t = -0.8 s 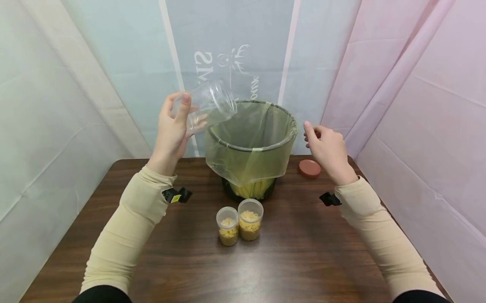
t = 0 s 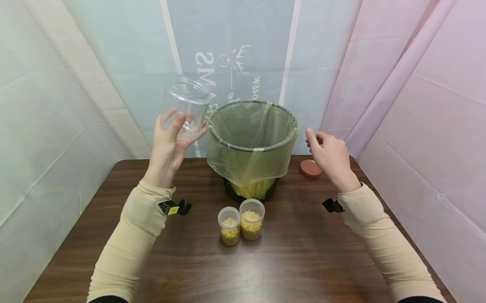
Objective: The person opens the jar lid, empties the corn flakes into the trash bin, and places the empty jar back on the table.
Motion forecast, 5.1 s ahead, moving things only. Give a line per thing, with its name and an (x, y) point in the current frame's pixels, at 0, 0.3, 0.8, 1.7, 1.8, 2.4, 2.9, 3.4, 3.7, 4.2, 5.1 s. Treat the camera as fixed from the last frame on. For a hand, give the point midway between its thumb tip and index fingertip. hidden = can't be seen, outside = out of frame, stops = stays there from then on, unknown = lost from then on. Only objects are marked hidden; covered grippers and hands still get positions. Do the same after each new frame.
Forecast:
clear wide-mouth plastic jar: (186, 109) (183, 114) (189, 129) (188, 145) (188, 146) (189, 154) (189, 162) (187, 169) (186, 170) (184, 174) (182, 174)
left hand: (180, 109) (175, 114) (183, 130) (191, 142) (191, 143) (192, 153) (194, 160) (190, 169) (190, 171) (186, 173) (183, 173)
right hand: (311, 136) (314, 137) (312, 145) (306, 158) (306, 159) (303, 172) unknown

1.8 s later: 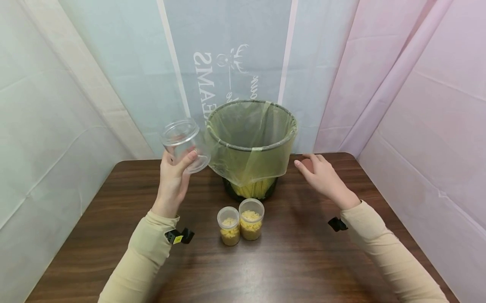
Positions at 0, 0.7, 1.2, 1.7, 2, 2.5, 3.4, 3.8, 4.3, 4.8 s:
clear wide-mouth plastic jar: (186, 146) (188, 155) (188, 162) (186, 169) (185, 170) (183, 174) (181, 174) (178, 173) (173, 169) (170, 169)
left hand: (190, 143) (190, 153) (192, 161) (189, 169) (189, 172) (185, 173) (182, 174) (180, 172) (174, 168) (171, 168)
right hand: (305, 158) (302, 171) unknown

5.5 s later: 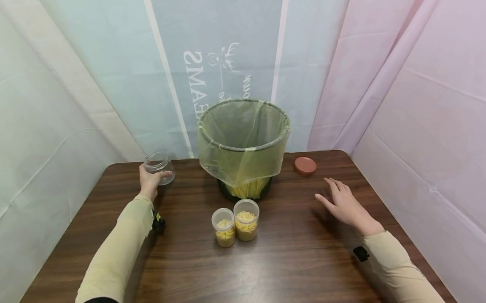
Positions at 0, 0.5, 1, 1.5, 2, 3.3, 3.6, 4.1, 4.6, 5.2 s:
corn flake jar with translucent lid: (246, 221) (246, 221) (246, 221) (246, 221) (246, 221) (246, 221) (246, 221) (246, 220) (247, 220) (256, 221)
left hand: (159, 168) (159, 167) (150, 164) (147, 166) (164, 174) (207, 196) (212, 198) (214, 199) (214, 200) (226, 199)

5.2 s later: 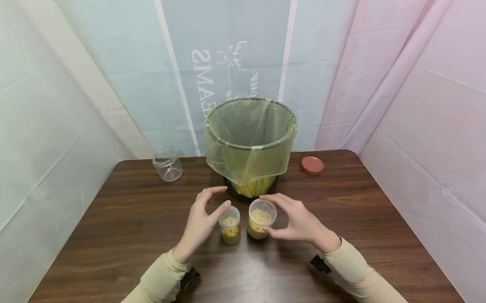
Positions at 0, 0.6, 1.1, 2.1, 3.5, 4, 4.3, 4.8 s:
corn flake jar with translucent lid: (261, 220) (269, 216) (271, 207) (266, 200) stops
left hand: (232, 197) (244, 201) (256, 204) (266, 209) (264, 209) (262, 205) stops
right hand: (266, 215) (278, 211) (283, 201) (290, 192) (285, 185) (280, 175) (276, 178) (278, 181)

